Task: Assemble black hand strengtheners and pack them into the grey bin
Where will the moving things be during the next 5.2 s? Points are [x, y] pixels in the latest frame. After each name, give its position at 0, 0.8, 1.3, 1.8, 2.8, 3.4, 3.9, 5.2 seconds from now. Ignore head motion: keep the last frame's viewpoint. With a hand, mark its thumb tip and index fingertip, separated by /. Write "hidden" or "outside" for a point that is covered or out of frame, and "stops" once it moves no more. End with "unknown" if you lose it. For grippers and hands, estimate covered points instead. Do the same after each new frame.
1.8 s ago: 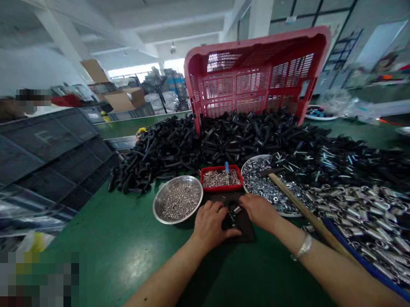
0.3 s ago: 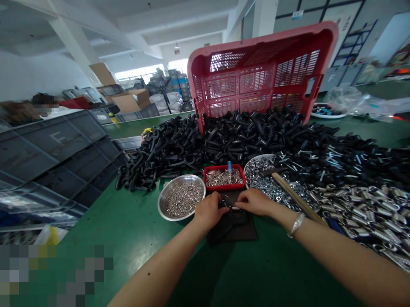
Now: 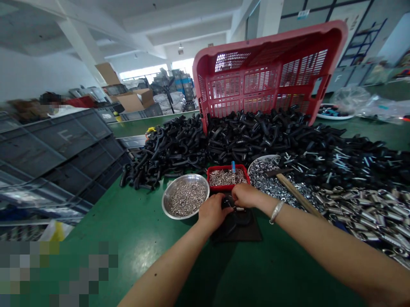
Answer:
black hand strengthener with spring: [235, 214] [236, 211] [238, 207] [238, 207] [237, 208] [230, 213] [227, 211] [229, 214]
left hand: [231, 209]/[224, 197] [240, 220]/[226, 192] [240, 217]/[228, 189] [240, 215]/[227, 191] [239, 214]/[226, 190] [195, 200]/[194, 200] [196, 189]/[197, 194] [227, 194]/[226, 202]
right hand: [236, 204]/[235, 204] [239, 189]/[240, 193] [249, 194]/[250, 195] [250, 194]/[251, 199] [250, 202]/[246, 204] [248, 205]/[244, 197] [233, 204]/[228, 196] [229, 199]/[226, 199]

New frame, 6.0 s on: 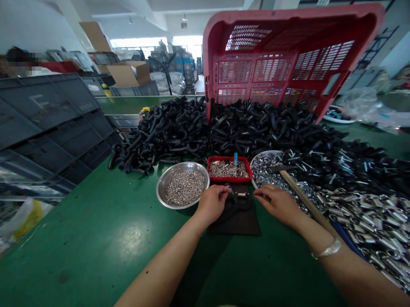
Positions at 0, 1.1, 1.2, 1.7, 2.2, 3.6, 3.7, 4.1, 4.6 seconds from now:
black hand strengthener with spring: [236, 202] [249, 204] [250, 204] [242, 201] [229, 202] [241, 201] stops
wooden-handled hammer: [310, 206] [310, 206] [310, 206] [310, 206] [310, 206] [314, 203] [312, 204] [314, 208] [322, 214]
left hand: [226, 192]/[231, 192] [240, 195]/[260, 184] [240, 196]/[260, 186] [235, 201]/[238, 189] [198, 187]/[196, 188] [237, 201]/[236, 202] [236, 202]/[236, 202] [234, 198]/[237, 198] [234, 199]/[239, 179]
right hand: [258, 195]/[255, 195] [261, 206]/[256, 202] [260, 206]/[255, 202] [257, 191]/[251, 189] [238, 187]/[234, 186] [310, 215]/[307, 207] [311, 216]/[311, 205] [312, 211]/[310, 202] [319, 229]/[319, 212]

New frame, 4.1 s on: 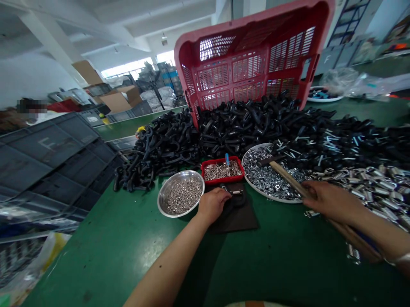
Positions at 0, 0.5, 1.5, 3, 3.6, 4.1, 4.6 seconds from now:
black hand strengthener with spring: [234, 199] [235, 199] [236, 199] [227, 202] [229, 200] [192, 240] [165, 240]
wooden-handled hammer: [303, 192] [305, 197] [294, 218] [257, 219] [258, 208] [301, 200] [332, 194]
left hand: [227, 197]/[231, 197] [228, 198]/[229, 178] [229, 201]/[232, 193] [227, 214]/[217, 194] [226, 215]/[218, 195] [190, 256]/[182, 231] [208, 232]/[207, 216]
right hand: [302, 196]/[302, 187] [305, 211]/[306, 195] [306, 238]/[296, 216] [292, 238]/[274, 212] [283, 226]/[266, 202] unknown

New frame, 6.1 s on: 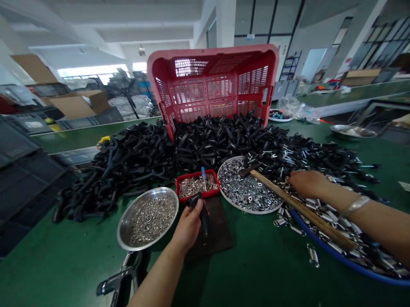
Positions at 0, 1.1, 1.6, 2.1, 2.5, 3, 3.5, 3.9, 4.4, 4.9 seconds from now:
black plastic strengthener handle with slotted head: [201, 212] [234, 193] [211, 219] [207, 226] [206, 231] [204, 230] [203, 227] [204, 229] [202, 232] [200, 231]
steel coil spring: hidden [262, 200] [229, 213] [213, 203] [210, 209] [210, 207] [202, 205] [202, 208] [196, 211] [194, 211]
small metal slider nut: hidden hidden hidden hidden hidden hidden [225, 174] [203, 208] hidden hidden
left hand: [202, 202]/[203, 203] [244, 194]/[241, 193] [226, 215]/[225, 217] [215, 220]/[215, 216] [212, 224]/[214, 221] [199, 208]/[212, 214] [198, 207]/[208, 213] [201, 209]/[205, 213] [202, 210]/[204, 212] [195, 208]/[203, 213]
right hand: [291, 175]/[294, 184] [263, 200]/[257, 193] [233, 214]/[230, 212] [214, 203]/[211, 199] [210, 209]/[204, 209] [223, 186]/[222, 185] [228, 177]/[226, 176] [208, 212]/[200, 207] [210, 212]/[202, 199] [276, 163]/[273, 166]

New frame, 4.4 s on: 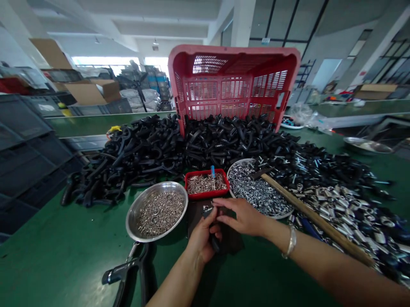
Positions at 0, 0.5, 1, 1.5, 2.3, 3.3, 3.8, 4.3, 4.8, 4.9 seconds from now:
wooden-handled hammer: [306, 211] [306, 211] [306, 211] [306, 211] [306, 211] [306, 211] [306, 211] [289, 194] [286, 191] [288, 190]
black plastic strengthener handle with slotted head: [213, 230] [211, 229] [209, 235] [205, 229] [210, 216] [210, 226] [220, 221] [209, 217] stops
steel coil spring: [207, 208] [205, 208] [207, 206] [204, 208] [204, 202] [207, 207] [218, 211] [229, 215] stops
adjusting screw with black knob: hidden [285, 165] [215, 214] [209, 236] [222, 211] [221, 214] [225, 228] [220, 225] stops
left hand: [214, 208]/[216, 211] [208, 205]/[215, 211] [205, 209]/[215, 220] [197, 224]/[212, 232] [213, 207]/[213, 212] [215, 210]/[216, 217] [230, 236]/[219, 221] [210, 192]/[207, 189] [210, 188]/[207, 185] [210, 186]/[209, 185]
right hand: [224, 211]/[216, 197] [291, 169]/[287, 172] [222, 219]/[211, 214] [224, 258]/[203, 251] [220, 217]/[225, 217] [222, 215]/[225, 222] [226, 215]/[219, 210] [262, 195]/[264, 192] [281, 192]/[284, 192] [283, 190]/[286, 189]

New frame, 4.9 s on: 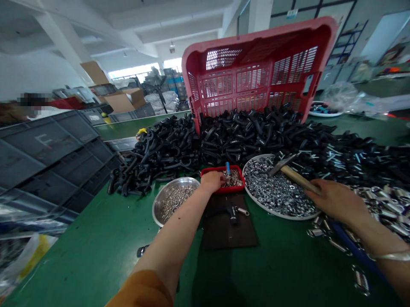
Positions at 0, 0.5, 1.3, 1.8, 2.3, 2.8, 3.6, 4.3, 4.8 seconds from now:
wooden-handled hammer: [313, 188] [294, 211] [288, 216] [271, 211] [303, 190] [308, 198] stops
black plastic strengthener handle with slotted head: [223, 211] [229, 211] [228, 209] [228, 210] [230, 209] [242, 210] [248, 203] [244, 217] [241, 221]
steel coil spring: [243, 211] [243, 211] [244, 211] [243, 210] [239, 203] [248, 192] [249, 189] [247, 200] [247, 208]
adjusting screw with black knob: [234, 221] [234, 221] [235, 217] [236, 216] [237, 215] [253, 210] hidden hidden hidden
black plastic strengthener handle: hidden hidden hidden hidden hidden [194, 174] [209, 190] [228, 210] [230, 217]
left hand: [225, 182]/[223, 180] [233, 201]/[235, 202] [240, 218]/[231, 200] [239, 224]/[226, 204] [241, 221]/[224, 202] [202, 176]/[198, 173] unknown
right hand: [307, 189]/[312, 188] [290, 217]/[288, 206] [289, 226]/[282, 204] [278, 219]/[262, 198] [301, 184]/[297, 178] [242, 194]/[243, 197] [237, 191]/[241, 193] [239, 205]/[242, 207] [236, 209]/[241, 212]

